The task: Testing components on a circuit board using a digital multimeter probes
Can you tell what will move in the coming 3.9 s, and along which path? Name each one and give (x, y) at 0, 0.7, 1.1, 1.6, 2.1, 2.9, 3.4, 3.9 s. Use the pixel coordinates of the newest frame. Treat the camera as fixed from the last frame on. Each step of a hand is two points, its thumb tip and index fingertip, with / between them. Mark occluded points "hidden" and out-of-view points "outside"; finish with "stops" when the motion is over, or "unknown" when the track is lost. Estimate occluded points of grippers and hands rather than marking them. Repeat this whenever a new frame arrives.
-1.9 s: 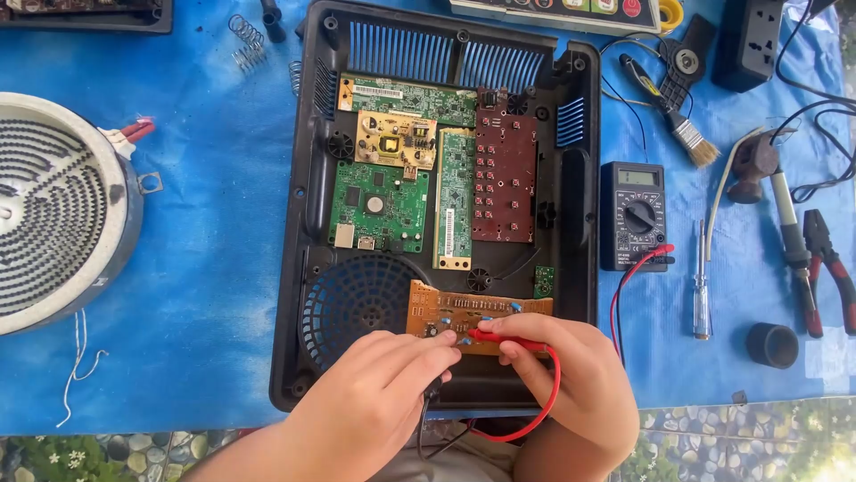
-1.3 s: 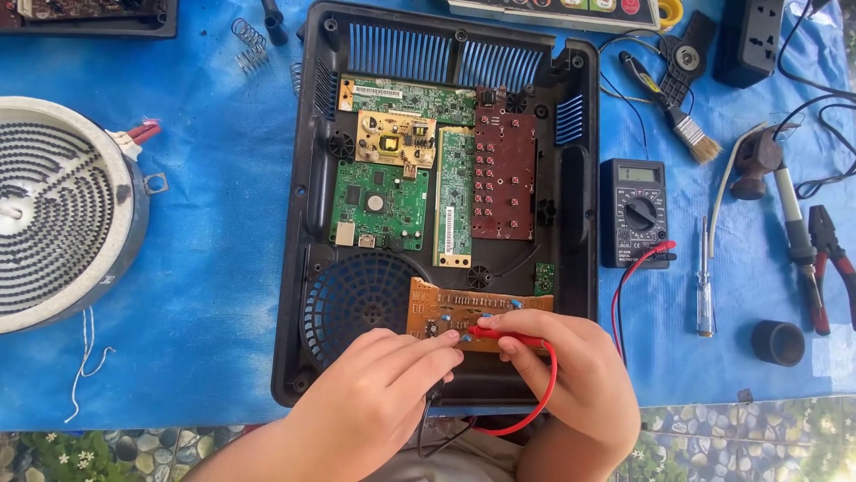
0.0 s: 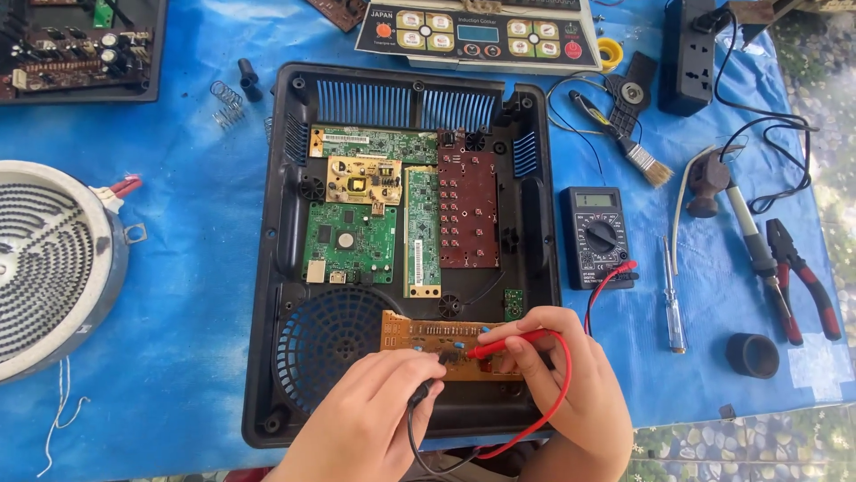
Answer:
right hand: (514, 341)/(518, 333) (499, 337)/(510, 334) (496, 335)/(510, 336) (500, 332)/(510, 340) stops

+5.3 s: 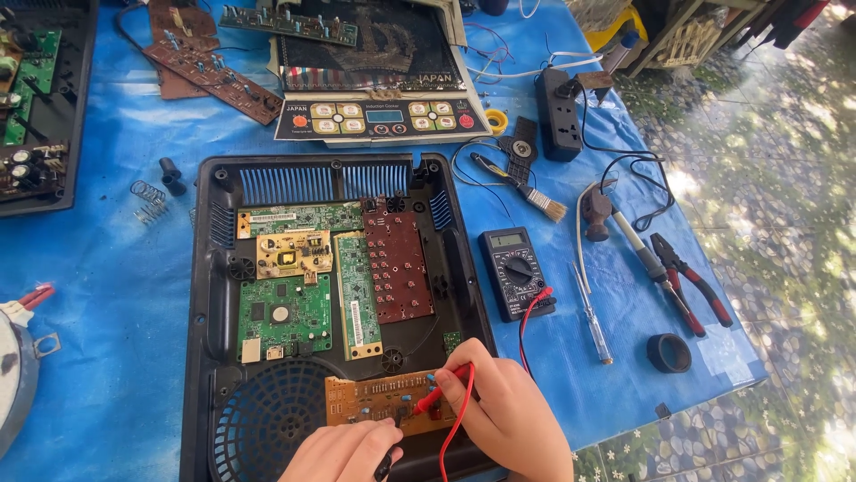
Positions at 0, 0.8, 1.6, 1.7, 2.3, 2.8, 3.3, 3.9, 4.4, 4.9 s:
red multimeter probe: (439, 391) (450, 393) (449, 398) (450, 399) (462, 385) stops
black multimeter probe: (388, 457) (394, 471) (396, 466) (396, 467) (417, 412) (424, 423) (410, 416) (419, 434) stops
left hand: (413, 468)/(404, 435) (423, 477)/(411, 444) (425, 464)/(413, 443) (434, 475)/(413, 445) (427, 406)/(421, 403) (429, 424)/(431, 407) (419, 430)/(413, 400) (427, 438)/(421, 422) stops
right hand: (439, 371)/(447, 381) (464, 378)/(462, 391) (451, 390)/(444, 398) (450, 389)/(443, 399) (466, 371)/(459, 387) (462, 370)/(458, 386) (470, 371)/(461, 388) (466, 365)/(466, 387) stops

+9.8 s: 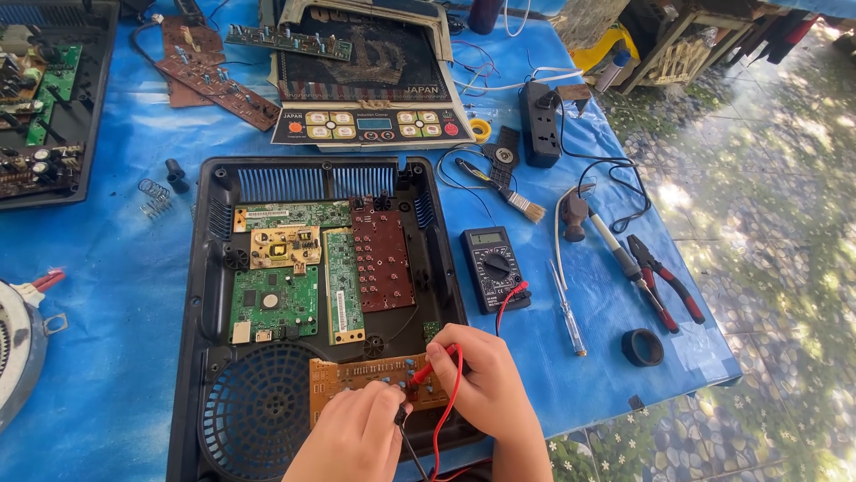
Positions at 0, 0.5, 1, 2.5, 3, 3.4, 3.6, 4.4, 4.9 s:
red multimeter probe: (428, 367) (427, 367) (427, 366) (427, 366) (428, 366) (427, 367) (427, 368) (452, 332) (460, 326)
black multimeter probe: (403, 412) (403, 412) (403, 411) (406, 408) (409, 411) (410, 412) (410, 413) (377, 384) (416, 365)
left hand: (400, 413)/(401, 405) (389, 415)/(402, 404) (391, 411)/(399, 404) (391, 414)/(403, 399) (400, 408)/(404, 407) (396, 413)/(404, 406) (395, 416)/(404, 410) (384, 402)/(380, 370) (423, 373)/(423, 348)
right hand: (429, 344)/(433, 366) (429, 344)/(431, 363) (427, 343)/(431, 365) (428, 344)/(430, 363) (428, 345)/(429, 362) (428, 344)/(428, 365) (428, 345)/(428, 362) (477, 322)/(458, 332) (480, 311)/(463, 321)

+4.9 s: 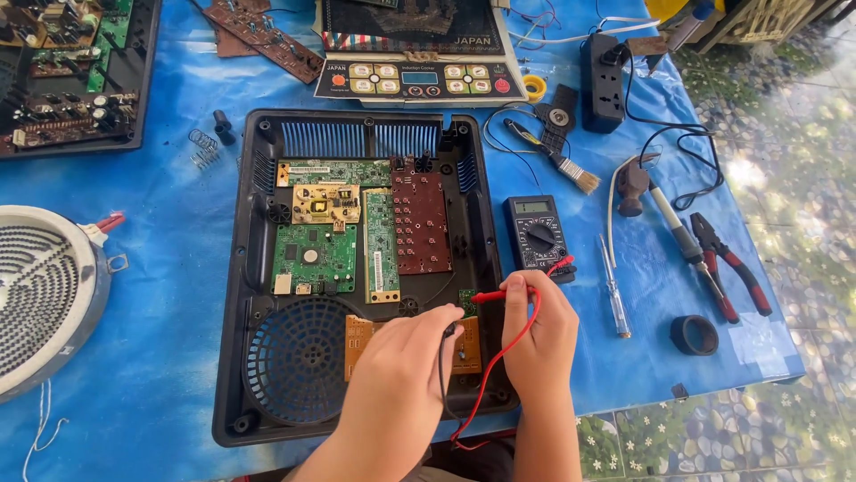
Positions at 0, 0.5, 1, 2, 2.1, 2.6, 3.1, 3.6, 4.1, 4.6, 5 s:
red multimeter probe: (498, 295) (496, 292) (496, 291) (513, 306) (505, 306) (423, 235) (440, 236) (465, 235) (461, 236) stops
black multimeter probe: (449, 329) (473, 310) (473, 317) (431, 349) (392, 356) (367, 271) (398, 248) (397, 259) stops
left hand: (456, 338)/(458, 313) (441, 369)/(477, 316) (448, 362)/(479, 326) (441, 421)/(438, 389) (402, 428)/(396, 380) (364, 286)/(383, 275) (399, 263)/(413, 249) (393, 274)/(411, 258) (389, 277)/(410, 259) (387, 274)/(410, 260) (391, 270)/(409, 258)
right hand: (520, 280)/(501, 289) (514, 278)/(497, 292) (513, 277)/(497, 291) (561, 309)/(532, 312) (555, 310)/(523, 310) (449, 205)/(429, 227) (453, 213)/(442, 231) (458, 209)/(463, 236) (466, 200)/(461, 230) stops

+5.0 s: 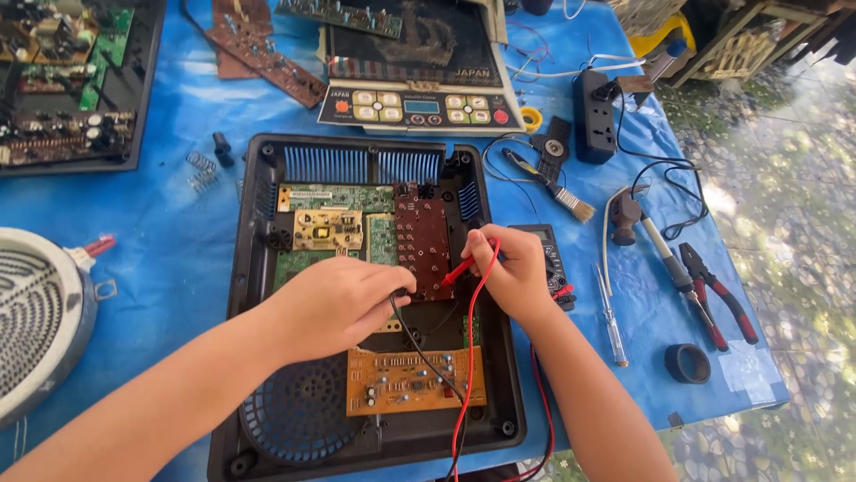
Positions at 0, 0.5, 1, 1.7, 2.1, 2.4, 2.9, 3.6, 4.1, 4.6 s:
black multimeter probe: (401, 292) (401, 292) (413, 295) (410, 298) (411, 297) (412, 298) (422, 289) stops
left hand: (397, 302)/(414, 288) (393, 303)/(412, 290) (388, 301)/(417, 302) (387, 302)/(410, 303) stops

